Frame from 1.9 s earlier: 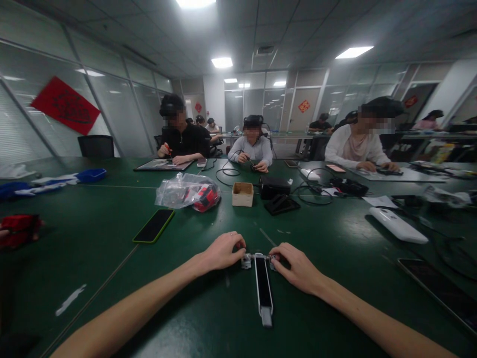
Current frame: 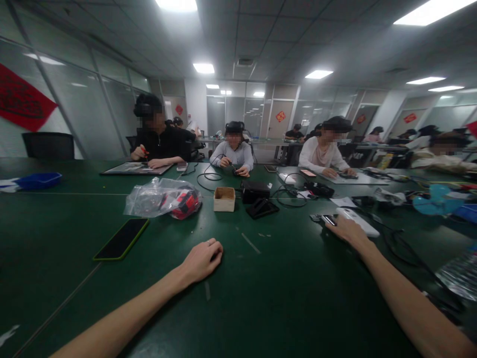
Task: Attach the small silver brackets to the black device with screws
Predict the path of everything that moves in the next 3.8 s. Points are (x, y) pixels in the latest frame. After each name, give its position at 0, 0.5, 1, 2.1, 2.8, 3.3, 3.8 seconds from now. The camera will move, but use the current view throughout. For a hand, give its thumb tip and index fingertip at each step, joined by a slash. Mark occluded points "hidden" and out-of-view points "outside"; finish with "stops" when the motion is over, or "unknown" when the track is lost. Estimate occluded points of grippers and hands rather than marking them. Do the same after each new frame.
long black device with silver-white frame: (329, 222) (319, 220) hidden hidden hidden hidden hidden
right hand: (327, 222)/(336, 224) (317, 217)/(314, 215) stops

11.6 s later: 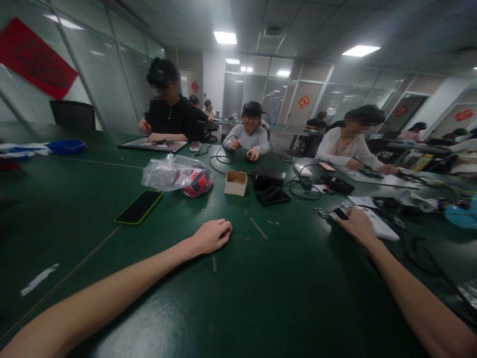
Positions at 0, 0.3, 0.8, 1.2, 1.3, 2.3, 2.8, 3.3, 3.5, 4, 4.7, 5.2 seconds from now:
long black device with silver-white frame: (342, 215) (343, 215) (342, 215) (343, 214) (342, 213) (349, 221) (350, 221) (350, 221) (350, 220) (294, 240) (247, 264) (248, 265)
left hand: (227, 234)/(229, 234) (228, 235)/(230, 234) (227, 234)/(229, 235) (227, 234)/(229, 235) (227, 234)/(229, 234) (227, 234)/(229, 234) (227, 234)/(229, 234) (227, 234)/(229, 234) (227, 234)/(229, 234) (226, 235)/(228, 234) (236, 243)/(237, 242) (235, 243)/(235, 242)

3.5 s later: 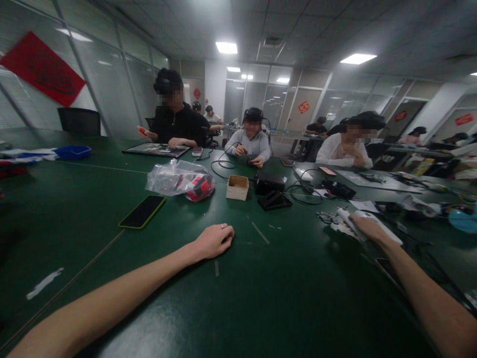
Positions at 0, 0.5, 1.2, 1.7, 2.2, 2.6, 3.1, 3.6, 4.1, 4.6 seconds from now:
long black device with silver-white frame: (353, 225) (296, 245) (249, 269) stops
left hand: (229, 238)/(231, 239) (228, 240)/(230, 239) (239, 248)/(239, 246) (238, 248)/(238, 247) stops
right hand: (351, 214)/(350, 228) (288, 235)/(290, 231) (255, 245)/(253, 245) (257, 246)/(254, 250) (261, 246)/(259, 248) stops

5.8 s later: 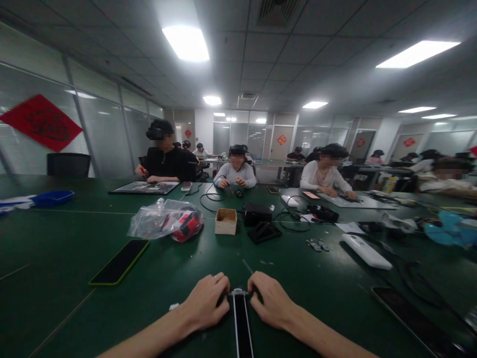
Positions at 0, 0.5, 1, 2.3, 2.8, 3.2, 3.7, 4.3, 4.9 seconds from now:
small silver brackets: (318, 245) (318, 245) (315, 245) hidden hidden hidden (289, 293) (294, 293) (294, 293)
right hand: (259, 296)/(252, 296) (322, 234)/(329, 234) (319, 231)/(321, 234) (305, 246)/(306, 242) (303, 253)/(302, 246) (297, 262)/(295, 252) (285, 300)/(279, 272) (306, 246)/(305, 242) (305, 282)/(306, 285)

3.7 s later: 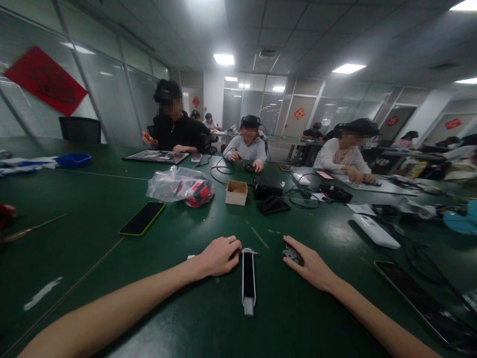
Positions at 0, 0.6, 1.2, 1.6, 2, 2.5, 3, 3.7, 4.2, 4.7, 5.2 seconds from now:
right hand: (287, 260)/(283, 238) (311, 219)/(310, 216) (307, 248)/(306, 251) (310, 251)/(306, 250) (302, 246)/(299, 245) (262, 253)/(261, 255) (260, 254)/(255, 255) (260, 255)/(256, 256) (259, 257)/(256, 256) (258, 253)/(253, 257) (259, 256)/(257, 255)

